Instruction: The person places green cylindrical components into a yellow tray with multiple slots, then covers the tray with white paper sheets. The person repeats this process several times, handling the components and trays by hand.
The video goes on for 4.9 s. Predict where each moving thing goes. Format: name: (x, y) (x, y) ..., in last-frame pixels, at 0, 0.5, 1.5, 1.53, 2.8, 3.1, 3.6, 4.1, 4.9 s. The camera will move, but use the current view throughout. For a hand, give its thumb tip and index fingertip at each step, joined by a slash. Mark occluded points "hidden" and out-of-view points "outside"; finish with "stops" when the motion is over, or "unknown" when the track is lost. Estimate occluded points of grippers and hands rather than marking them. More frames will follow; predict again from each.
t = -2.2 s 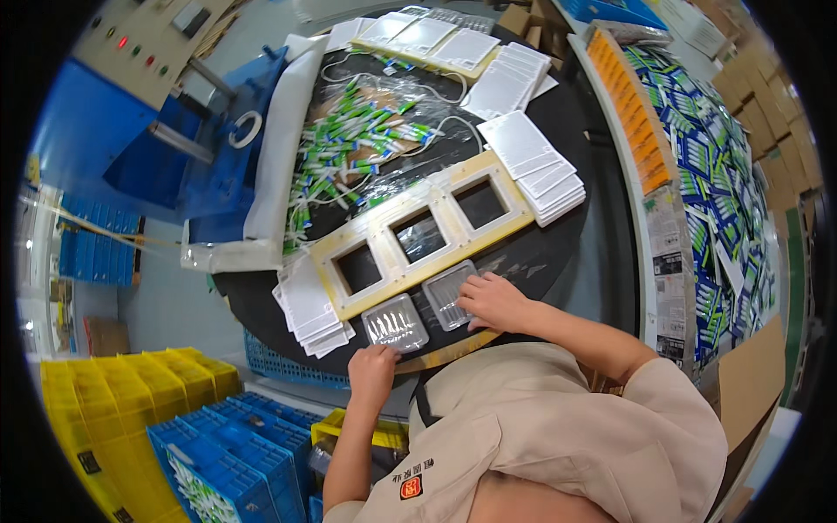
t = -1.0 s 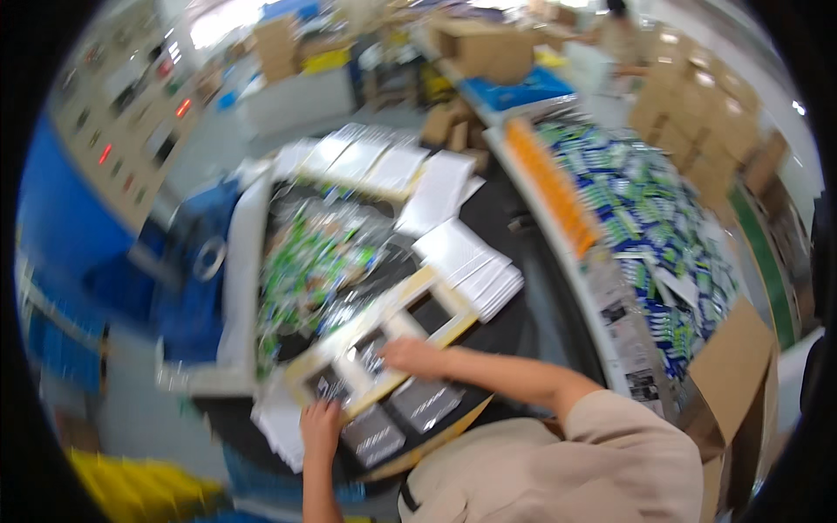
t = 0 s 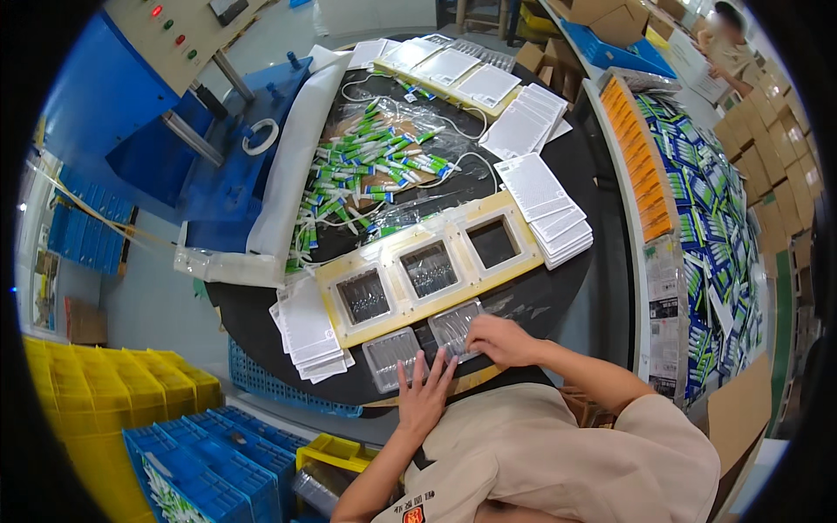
clear plastic blister shell: (458, 328) (490, 244) stops
green and white tube: hidden hidden hidden hidden hidden (370, 191) (402, 207) (358, 284) (358, 287)
green and white tube: hidden hidden (353, 220) (353, 220) (353, 220) (353, 220) (372, 220) (336, 316) (368, 284)
left hand: (444, 382)/(454, 359) (420, 352)/(409, 333) (348, 308)/(339, 317) (353, 316)/(343, 325) (370, 312)/(357, 296) (343, 270)/(334, 259) (367, 226)/(371, 220) (342, 323)/(337, 314) (409, 317)/(386, 297)
right hand: (474, 345)/(473, 342) (499, 271)/(497, 265) (381, 290)/(367, 282) (381, 302)/(366, 295) (371, 218)/(376, 211) (379, 206)/(387, 199) (409, 214)/(406, 208) (384, 310)/(369, 295) (397, 212)/(399, 209)

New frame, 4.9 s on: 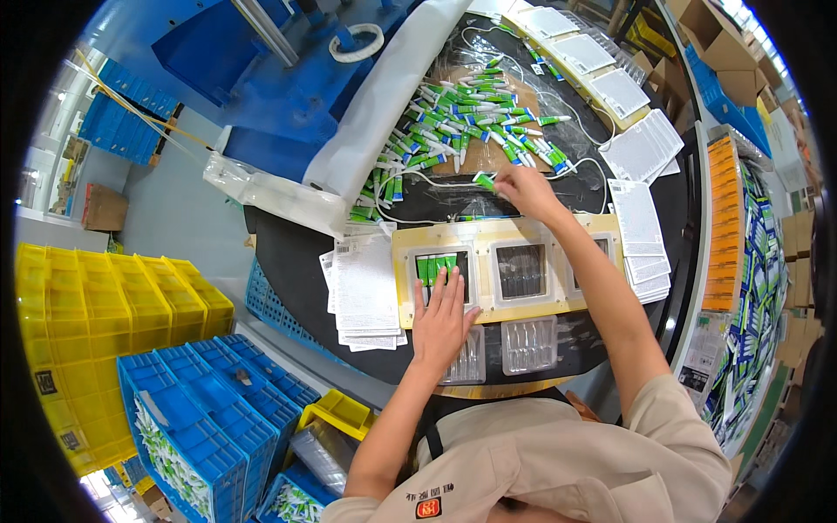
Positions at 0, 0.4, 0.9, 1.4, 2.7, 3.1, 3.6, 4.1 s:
green and white tube: (490, 184) (468, 269) (461, 273) stops
green and white tube: hidden hidden hidden hidden hidden (387, 228) (508, 270) (517, 265)
green and white tube: hidden hidden hidden hidden (485, 188) (540, 275) (519, 265) (530, 264)
left hand: (477, 308)/(459, 280) (466, 313)/(447, 280) (463, 316)/(453, 281) (347, 232)/(328, 219) (394, 214)/(391, 207) (378, 246)/(378, 237) (495, 313)/(507, 292) (511, 314)/(523, 297)
right hand: (496, 190)/(499, 187) (472, 280)/(475, 272) (468, 282)/(464, 267) (367, 211)/(356, 188) (477, 187)/(480, 181) (530, 279)/(530, 271) (504, 292)/(506, 273) (553, 265)/(551, 255)

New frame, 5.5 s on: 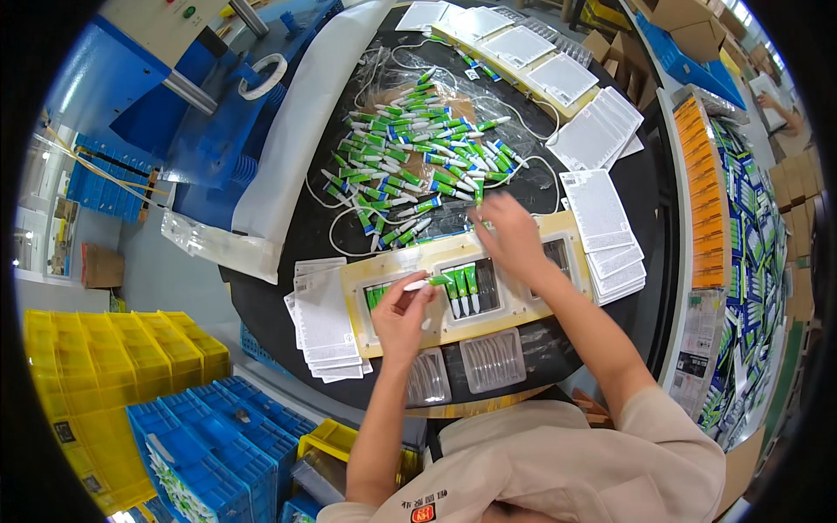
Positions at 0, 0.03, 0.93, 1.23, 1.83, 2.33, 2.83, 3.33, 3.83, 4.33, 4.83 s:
green and white tube: (428, 281) (431, 285) (482, 278) (479, 275) (476, 272) (482, 287) stops
green and white tube: (470, 202) (470, 202) (496, 279) (498, 282) (485, 269) (491, 284) stops
green and white tube: (479, 195) (479, 195) (479, 195) (479, 195) (479, 195) (516, 197) (532, 267) (528, 258) (535, 265) stops
green and white tube: hidden hidden hidden hidden hidden (419, 205) (524, 270) (538, 257) (537, 257) (544, 263) (544, 263)
green and white tube: hidden hidden hidden hidden hidden hidden (514, 153) (525, 129) (554, 257) stops
green and white tube: hidden hidden hidden hidden hidden hidden hidden hidden hidden (497, 168) (559, 235)
left hand: (427, 284)/(423, 272) (434, 291)/(431, 279) (497, 315)/(490, 296) (495, 314)/(486, 292) (485, 309)/(481, 285) (416, 214)/(415, 202) (506, 290)/(520, 271) (539, 296)/(543, 273) (535, 309)/(533, 272) (481, 227)/(482, 205) (504, 238)/(508, 224)
right hand: (475, 239)/(473, 228) (466, 212)/(469, 202) (505, 301)/(502, 287) (503, 294)/(510, 291) (486, 276)/(488, 271) (513, 209)/(517, 196) (534, 250)/(536, 246) (531, 146)/(533, 137) (551, 285)/(548, 270) (508, 190)/(510, 178) (569, 246)/(562, 229)

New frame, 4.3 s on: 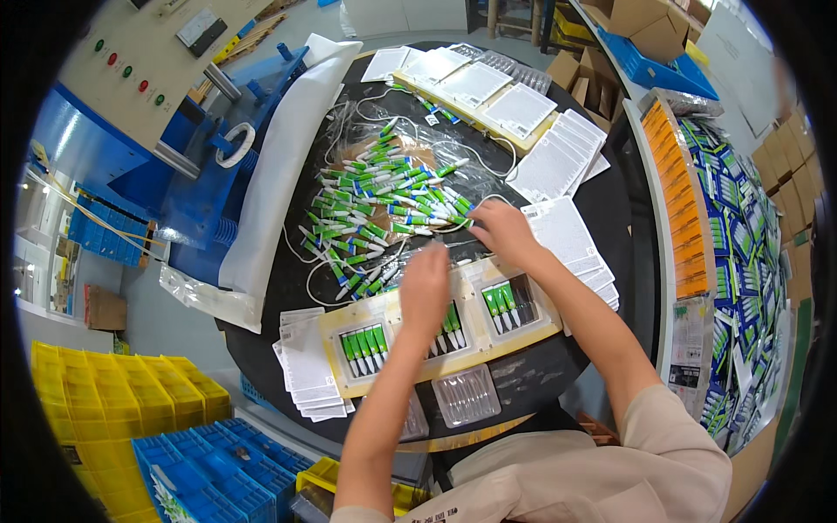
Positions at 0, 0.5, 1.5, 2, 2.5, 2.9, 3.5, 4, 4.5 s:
green and white tube: hidden (465, 269) (502, 293) (506, 288) (507, 287) (506, 288) (508, 287) (508, 287) hidden
green and white tube: (464, 209) (528, 268) (519, 296) (515, 282) (524, 281) (521, 281) (514, 282) (520, 288) hidden
white printed paper card: (560, 235) (560, 235) (560, 235) (560, 235) (560, 235) (560, 235) (560, 235) (551, 233) (513, 309)
left hand: (447, 270)/(445, 249) (467, 279)/(469, 266) (529, 319)/(527, 300) (514, 331)/(516, 309) (513, 327)/(515, 307) (513, 328)/(517, 308) (518, 330)/(513, 302) (315, 353)/(288, 334) (303, 350)/(283, 325)
right hand: (470, 231)/(472, 219) (533, 279)/(523, 263) (546, 314)/(542, 301) (526, 307)/(530, 286) (535, 310)/(534, 290) (530, 303)/(533, 285) (529, 309)/(523, 291) (573, 261)/(560, 242) (533, 350)/(521, 332)

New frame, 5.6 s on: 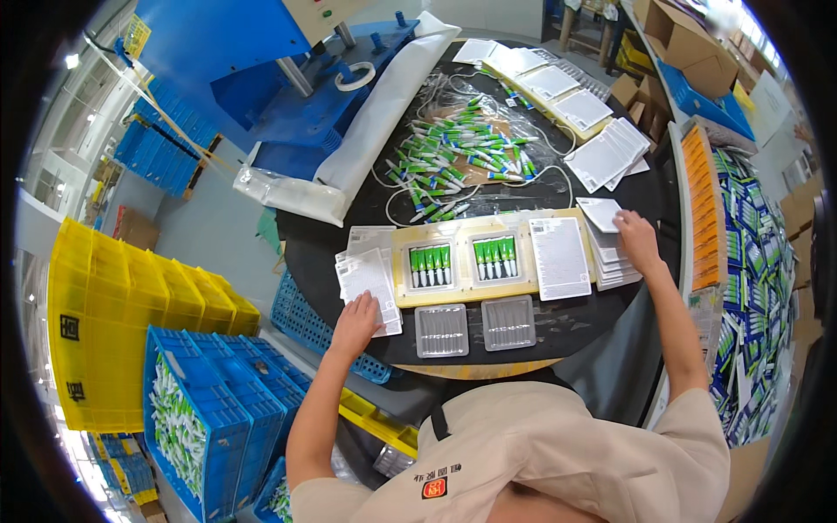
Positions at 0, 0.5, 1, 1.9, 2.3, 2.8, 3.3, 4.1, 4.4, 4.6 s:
yellow three-slot tray: (545, 92) (545, 92) (545, 92) (545, 92) (545, 92) (545, 92) (545, 92) (545, 92) (545, 92) (578, 199)
white printed paper card: (560, 258) (560, 258) (561, 252) (552, 260) (551, 259) (583, 105) stops
white printed paper card: (603, 216) (498, 265) (497, 264) (497, 264) (497, 264) (494, 259) (490, 260) (546, 80) stops
white printed paper card: (368, 286) (379, 271) (429, 276) (424, 272) (417, 269) (513, 61) stops
white printed paper card: (611, 241) (611, 241) (611, 241) (611, 241) (611, 241) (617, 242) (604, 230) (613, 151) stops
bunch of sealed tube packs with white backs: hidden hidden hidden hidden hidden (592, 86) (592, 86) (592, 86) (592, 86) (592, 205)
left hand: (380, 328)/(374, 300) (377, 319)/(378, 291) (437, 318)/(441, 294) (452, 317)/(444, 276) (455, 299)/(449, 265) (507, 310)/(507, 267) (509, 311)/(506, 264) (364, 394)/(381, 390) (382, 386)/(404, 382) (389, 372)/(413, 365)
right hand: (622, 233)/(617, 223) (506, 302)/(503, 281) (523, 295)/(527, 254) (523, 248)/(528, 220) (528, 267)/(533, 236) (571, 265)/(584, 232) (598, 259)/(592, 237) (624, 297)/(612, 300) (566, 361)/(563, 365) (597, 268)/(583, 244)

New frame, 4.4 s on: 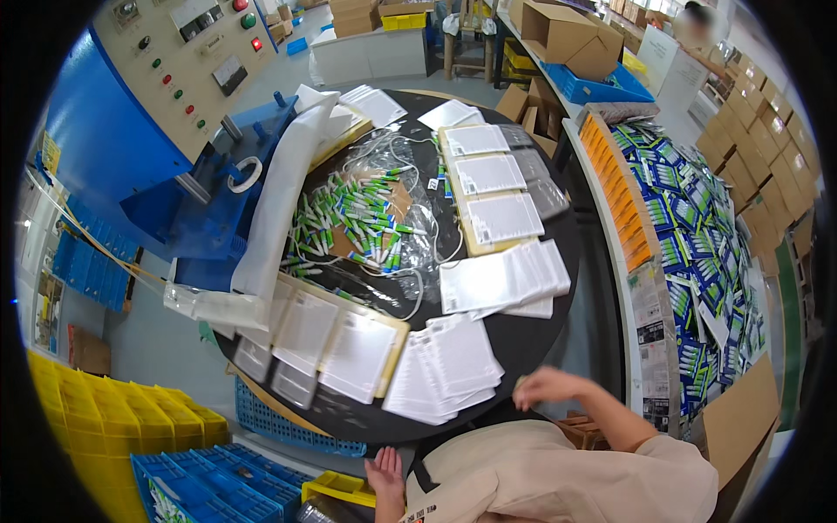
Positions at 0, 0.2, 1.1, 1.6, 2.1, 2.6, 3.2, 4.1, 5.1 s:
yellow three-slot tray: (485, 183) (486, 231) (409, 318) stops
bunch of sealed tube packs with white backs: (492, 177) (489, 250) (410, 319) (453, 287) (479, 261) hidden hidden hidden hidden
clear plastic blister shell: (549, 199) (549, 199) (549, 199) (549, 199) (549, 199) (549, 199) (398, 390) (363, 376) (353, 343)
clear plastic blister shell: (515, 136) (515, 136) (515, 136) (515, 136) (515, 136) (515, 136) (515, 351) (496, 335) (413, 315)
left hand: (360, 459)/(381, 449) (362, 445)/(382, 432) (274, 408)/(281, 397) (393, 424)/(389, 410) (317, 424)/(312, 427) (336, 430)/(318, 435) (408, 420)/(405, 414) (372, 402)/(369, 398) (407, 367)/(402, 360)
right hand: (522, 385)/(521, 390) (522, 292)/(501, 275) (440, 363)/(424, 342) (488, 326)/(474, 305) (516, 287)/(516, 280) (536, 321)/(535, 309) (537, 376)/(526, 364) (507, 350)/(505, 345) (427, 339)/(420, 333)

